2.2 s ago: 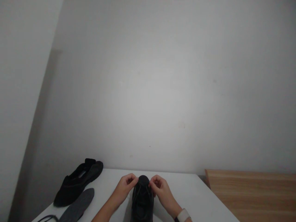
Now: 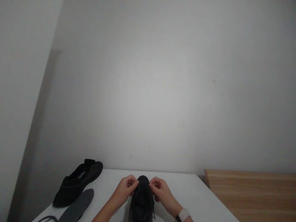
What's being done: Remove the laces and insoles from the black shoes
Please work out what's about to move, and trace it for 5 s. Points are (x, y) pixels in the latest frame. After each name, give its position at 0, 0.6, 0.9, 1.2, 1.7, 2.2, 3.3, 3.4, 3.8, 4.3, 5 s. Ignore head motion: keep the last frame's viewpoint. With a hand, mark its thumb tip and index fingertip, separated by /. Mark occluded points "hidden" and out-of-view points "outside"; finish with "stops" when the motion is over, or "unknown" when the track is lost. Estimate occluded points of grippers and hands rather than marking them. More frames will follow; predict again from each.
left hand: (141, 181)/(136, 186) (141, 182)/(137, 189) (141, 182)/(138, 189) (140, 181)/(137, 189) (139, 183)/(136, 187) (138, 179)/(136, 182) (137, 181)/(136, 180) (139, 185)/(137, 183) (138, 186)/(138, 181) (131, 176)/(132, 172) (130, 173)/(132, 180)
right hand: (148, 183)/(150, 187) (148, 185)/(151, 188) (150, 183)/(152, 188) (150, 181)/(152, 188) (151, 183)/(152, 187) (154, 178)/(155, 181) (152, 184)/(152, 181) (150, 187)/(150, 183) (151, 190)/(150, 183) (157, 178)/(156, 173) (157, 176)/(154, 179)

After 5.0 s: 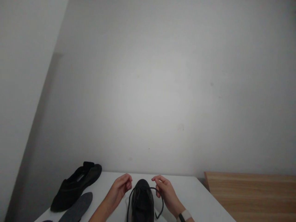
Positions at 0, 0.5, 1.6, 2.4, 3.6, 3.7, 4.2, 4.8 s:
left hand: (130, 175)/(131, 183) (138, 187)/(136, 189) (138, 185)/(135, 189) (137, 184)/(131, 189) (133, 177)/(129, 185) (136, 182)/(133, 188) (124, 170)/(124, 179) (121, 168)/(122, 179)
right hand: (156, 178)/(153, 181) (148, 187)/(150, 190) (149, 186)/(152, 189) (151, 184)/(154, 189) (158, 175)/(159, 186) (155, 179)/(156, 187) (168, 170)/(164, 179) (171, 168)/(165, 180)

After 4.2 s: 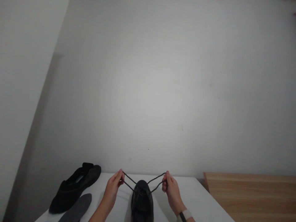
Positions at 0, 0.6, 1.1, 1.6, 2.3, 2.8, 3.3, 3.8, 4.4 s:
black shoelace: (143, 187) (143, 188) (142, 189) (142, 188) (143, 188) (143, 184) (143, 176) (142, 176) (140, 188)
left hand: (123, 171)/(123, 180) (121, 169)/(122, 180) (132, 178)/(131, 185) (138, 186)/(138, 190) (137, 185)/(137, 188) (136, 182)/(134, 184) (128, 177)/(128, 177) (118, 169)/(126, 177) (111, 171)/(111, 168)
right hand: (168, 171)/(164, 180) (170, 169)/(165, 181) (158, 176)/(155, 183) (148, 187)/(148, 190) (149, 188)/(149, 189) (152, 185)/(153, 185) (160, 178)/(161, 179) (169, 172)/(163, 177) (169, 173)/(166, 174)

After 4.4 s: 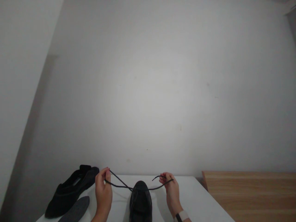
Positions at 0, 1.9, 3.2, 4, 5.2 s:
black shoe: (141, 205) (136, 202) (142, 196) (140, 193) (139, 196)
right hand: (167, 173)/(164, 174) (142, 218)/(139, 189) (147, 177)/(146, 179) (141, 214)/(139, 213) (138, 217)/(137, 198)

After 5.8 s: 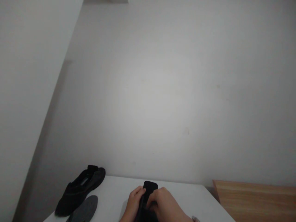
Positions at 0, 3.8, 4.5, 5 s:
black shoe: (145, 201) (110, 188) (102, 190) (106, 192)
gray insole: (150, 213) (83, 219) stops
right hand: (154, 208)/(144, 209) (106, 193)/(105, 193) (99, 201)/(101, 187) (141, 202)/(138, 202)

